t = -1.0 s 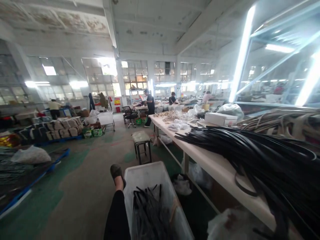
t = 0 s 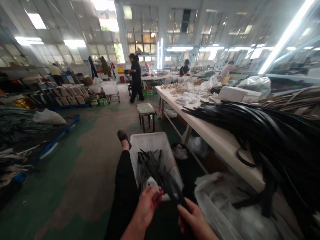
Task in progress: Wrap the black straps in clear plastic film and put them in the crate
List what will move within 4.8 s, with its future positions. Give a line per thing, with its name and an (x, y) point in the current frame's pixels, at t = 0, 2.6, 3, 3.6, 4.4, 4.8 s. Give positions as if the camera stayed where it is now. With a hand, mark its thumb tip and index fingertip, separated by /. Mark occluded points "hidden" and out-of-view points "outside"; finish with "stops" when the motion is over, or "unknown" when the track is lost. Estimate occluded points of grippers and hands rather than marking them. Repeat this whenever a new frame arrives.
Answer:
clear plastic film sleeve: (151, 183) (146, 182) (151, 184) (158, 187) (164, 192) (163, 192)
black strap: (174, 190) hidden hidden (169, 193) (171, 198) (168, 200)
left hand: (158, 186)/(157, 187) (143, 144)/(147, 143) unknown

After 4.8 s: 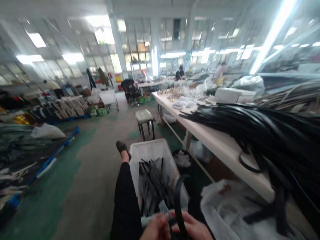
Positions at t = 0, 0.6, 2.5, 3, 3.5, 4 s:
clear plastic film sleeve: (163, 209) (166, 218) hidden (156, 220) hidden hidden
black strap: (169, 218) (170, 227) (195, 228) (156, 220) hidden hidden
black strap: (178, 203) (195, 217) (213, 201) (225, 226) (180, 232) outside
left hand: (162, 198)/(162, 199) (148, 175)/(154, 175) (186, 233)/(189, 234) (157, 177)/(158, 179) (169, 202)/(177, 204) outside
right hand: (178, 232)/(170, 227) outside (199, 209)/(191, 207) outside/(200, 237) outside outside

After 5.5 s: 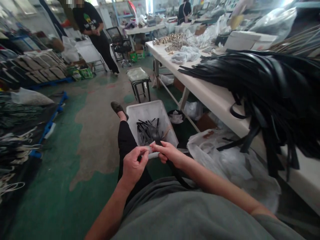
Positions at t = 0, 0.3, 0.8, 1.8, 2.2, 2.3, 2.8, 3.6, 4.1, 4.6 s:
black strap: (169, 163) (174, 172) (171, 139) (171, 149) (165, 140) (164, 139) (166, 151) (162, 149) (164, 149) (167, 150)
clear plastic film sleeve: (151, 153) (155, 149) (162, 147) (145, 141) (156, 146) (156, 146) (150, 149) (150, 143) (147, 136) (145, 131)
left hand: (148, 153)/(148, 152) (151, 150)/(152, 149) (161, 156)/(161, 155) (144, 132)/(145, 132) (155, 139)/(157, 139) (156, 140)/(157, 141) (144, 134)/(146, 136) (152, 139)/(153, 141) unknown
right hand: (152, 145)/(152, 146) (161, 146)/(155, 153) (161, 144)/(161, 137) (162, 142)/(160, 146) (157, 143)/(160, 146) (160, 141)/(160, 146) (170, 158)/(174, 168) (161, 152)/(160, 158) unknown

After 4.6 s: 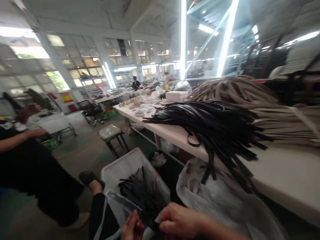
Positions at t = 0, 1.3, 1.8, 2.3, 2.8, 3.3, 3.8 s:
black strap: (150, 222) (153, 219) (156, 227) (160, 235) outside outside (144, 230)
clear plastic film sleeve: (120, 203) (139, 223) (140, 219) (141, 215) (155, 229) outside (145, 235)
left hand: (140, 214)/(135, 221) (148, 220)/(145, 224) (125, 198)/(128, 193) (148, 216)/(148, 216) (130, 195)/(138, 193) (135, 204)/(138, 197) (144, 217)/(145, 201)
right hand: (165, 229)/(168, 237) (159, 222)/(149, 208) unknown

